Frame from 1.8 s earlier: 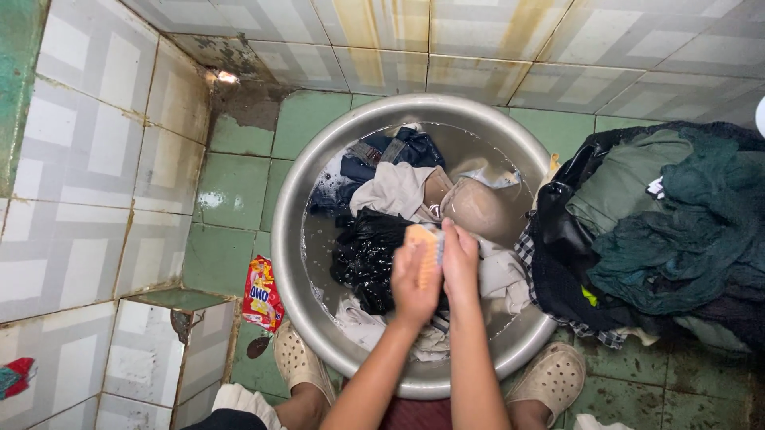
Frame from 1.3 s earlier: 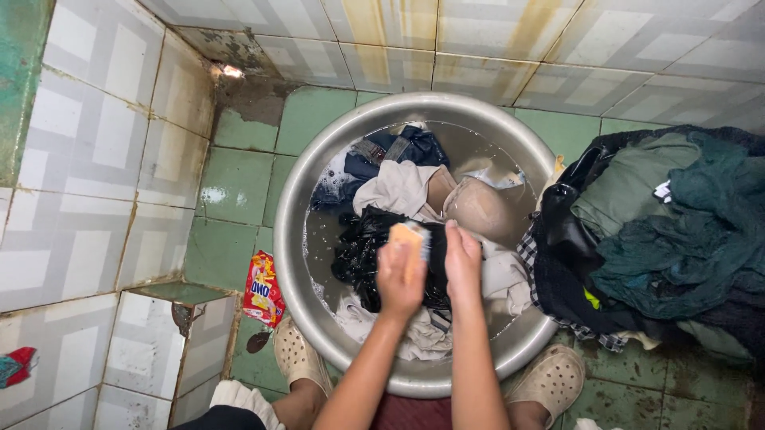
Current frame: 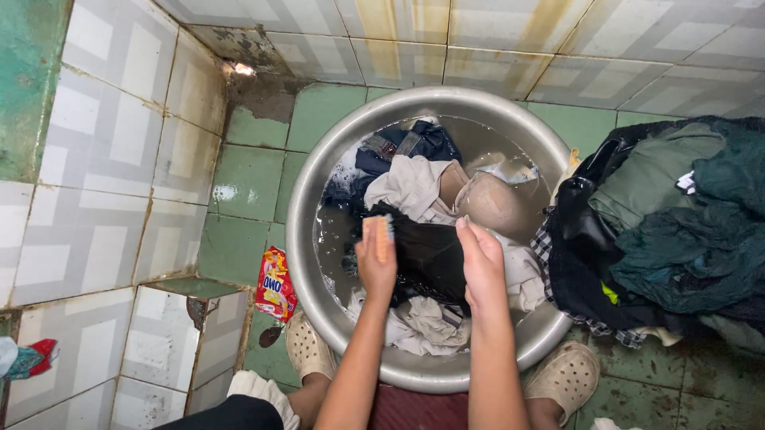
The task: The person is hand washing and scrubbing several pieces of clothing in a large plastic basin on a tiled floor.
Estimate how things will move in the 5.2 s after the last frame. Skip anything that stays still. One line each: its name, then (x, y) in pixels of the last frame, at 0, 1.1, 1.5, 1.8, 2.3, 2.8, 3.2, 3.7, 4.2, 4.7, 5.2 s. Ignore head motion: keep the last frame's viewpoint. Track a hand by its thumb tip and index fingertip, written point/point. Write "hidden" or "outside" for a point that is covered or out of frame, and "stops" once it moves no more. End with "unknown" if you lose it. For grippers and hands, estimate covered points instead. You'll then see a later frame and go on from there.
orange scrub brush: (379, 239) (385, 244) (394, 248) (419, 256) (400, 251) (391, 250) (386, 252) (361, 248) (340, 228) (339, 245) (339, 245)
black garment: (421, 257) (419, 255) (428, 260) (386, 255) (431, 256) (431, 254) (432, 252) (429, 249) (413, 250) (411, 239) (393, 244)
left hand: (398, 242)/(384, 221) (392, 243)/(371, 222) (409, 250)/(392, 227) (432, 260)/(410, 234) (416, 249)/(396, 224) (414, 251)/(399, 225) (399, 251)/(385, 226) (376, 251)/(369, 227) (362, 243)/(339, 213) (416, 273)/(386, 222) (378, 249)/(385, 235)
right hand: (462, 222)/(448, 230) (459, 222)/(443, 229) (462, 220)/(446, 233) (447, 221)/(436, 236) (466, 216)/(452, 230) (473, 219)/(458, 229) (488, 218)/(471, 225) (504, 215)/(488, 221) (436, 243)/(476, 217) (424, 257)/(435, 247) (408, 265)/(408, 221)

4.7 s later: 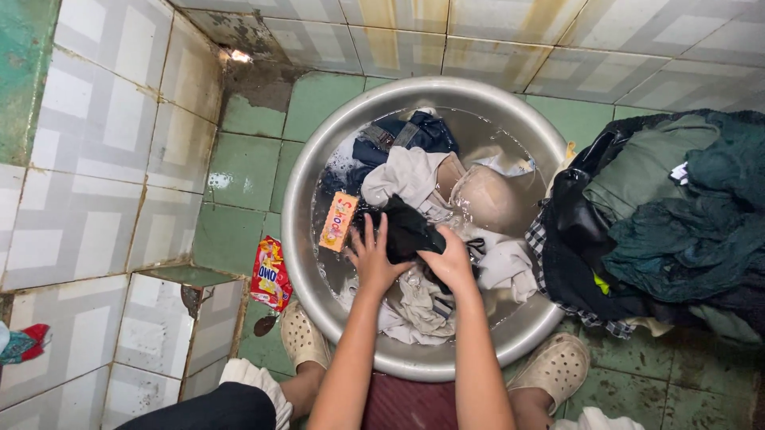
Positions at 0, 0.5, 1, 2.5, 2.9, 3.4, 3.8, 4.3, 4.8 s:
black garment: (410, 232) (392, 235) (434, 218) (440, 248) (442, 277) (459, 278) (455, 261) (422, 250) (425, 271)
left hand: (414, 266)/(385, 214) (376, 242)/(383, 227) (402, 232)/(411, 208) (450, 315)/(449, 208) (460, 256)/(444, 254) (461, 255)/(461, 213) (423, 222)/(460, 223) (391, 227)/(433, 187) (412, 246)/(412, 250)
right hand: (422, 250)/(434, 240) (407, 257)/(408, 213) (468, 268)/(433, 218) (477, 266)/(460, 201) (472, 246)/(453, 248) (511, 251)/(490, 249) (518, 264)/(496, 258) (441, 275)/(471, 202) (450, 249)/(437, 249)

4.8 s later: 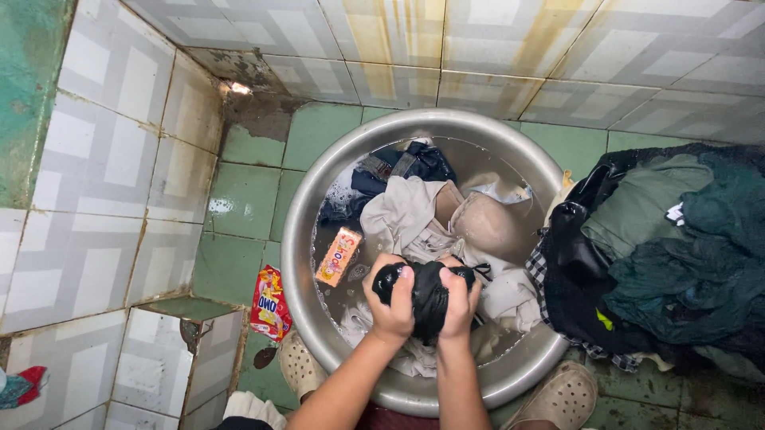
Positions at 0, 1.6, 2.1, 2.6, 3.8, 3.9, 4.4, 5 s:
black garment: (424, 293) outside (697, 277) stops
beige polo shirt with dark-trimmed collar: (421, 352) (421, 352) (421, 352) (421, 352) (427, 321) (431, 318) (439, 326) (425, 340)
left hand: (408, 270)/(408, 274) outside (764, 334)/outside (604, 323)/(644, 279) (402, 300)/(413, 258) (408, 303)/(413, 257) (413, 300)/(412, 261) (414, 314)/(412, 307)

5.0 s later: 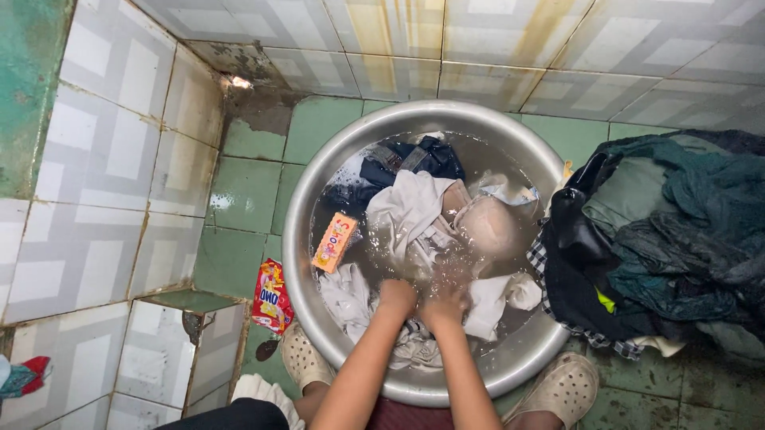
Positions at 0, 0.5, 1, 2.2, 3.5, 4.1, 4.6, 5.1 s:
beige polo shirt with dark-trimmed collar: (416, 328) (413, 315) (387, 283) (417, 283) (459, 291) (436, 279) (453, 266) (429, 275)
left hand: (406, 305)/(404, 298) (410, 296)/(409, 287) (311, 275)/(308, 285) (397, 272)/(401, 260) (462, 291)/(455, 237) (425, 287)/(431, 275) (424, 251)/(439, 240) (416, 295)/(414, 272)
right hand: (419, 298)/(438, 269) (419, 305)/(412, 275) (460, 265)/(451, 245) (413, 297)/(424, 296) (484, 268)/(473, 264) (446, 270)/(450, 249) (496, 242)/(491, 234) (441, 277)/(437, 268)

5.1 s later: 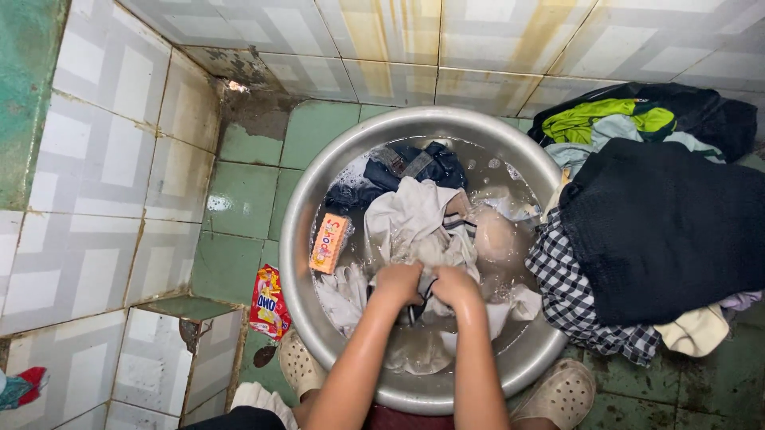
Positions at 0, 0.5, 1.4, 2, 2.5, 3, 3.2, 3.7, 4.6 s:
orange scrub brush: (329, 242) (329, 242) (329, 242) (329, 242) (332, 244) (446, 267) (375, 231) (379, 244) (424, 254)
beige polo shirt with dark-trimmed collar: (428, 281) (428, 261) (466, 313) (396, 245) (422, 246) (402, 250) (411, 263) (414, 259) (393, 250)
left hand: (415, 301)/(413, 277) (421, 284)/(421, 286) (429, 303)/(436, 282) (367, 223)/(359, 190) (349, 239)/(315, 224) (441, 282)/(453, 254) (388, 247)/(386, 223) (392, 258)/(396, 237) (433, 268)/(427, 241)
right hand: (440, 283)/(436, 274) (436, 276)/(440, 279) (523, 345)/(498, 272) (409, 257)/(431, 244) (482, 230)/(480, 237) (453, 264)/(445, 259) (438, 271)/(433, 265) (470, 257)/(451, 248) (475, 240)/(457, 239)

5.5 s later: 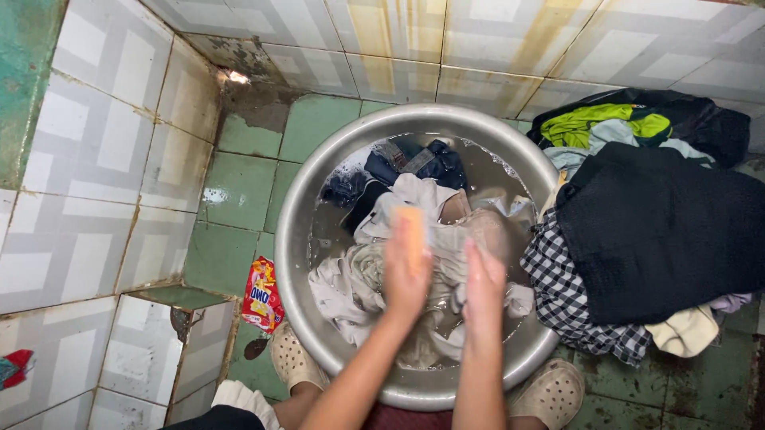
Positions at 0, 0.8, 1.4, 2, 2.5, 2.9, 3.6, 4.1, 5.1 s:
orange scrub brush: (409, 239) (424, 249) (369, 244) (354, 238) (358, 244) (434, 260) (354, 237) (387, 243) (448, 259)
beige polo shirt with dark-trimmed collar: (400, 263) (411, 266) (422, 262) (422, 263) (433, 267) (402, 267) (429, 263) (433, 268) (410, 263)
left hand: (416, 250)/(392, 218) (433, 267)/(437, 239) (386, 256)/(385, 228) (367, 242)/(346, 218) (376, 252)/(360, 224) (439, 282)/(443, 252) (367, 244)/(355, 217) (400, 253)/(391, 225) (451, 275)/(447, 245)
right hand: (473, 245)/(461, 242) (482, 256)/(475, 254) (471, 245)/(461, 257) (499, 254)/(486, 254) (528, 254)/(509, 253) (492, 251)/(477, 250) (517, 246)/(490, 242) (510, 247)/(489, 243) (510, 246)/(499, 242)

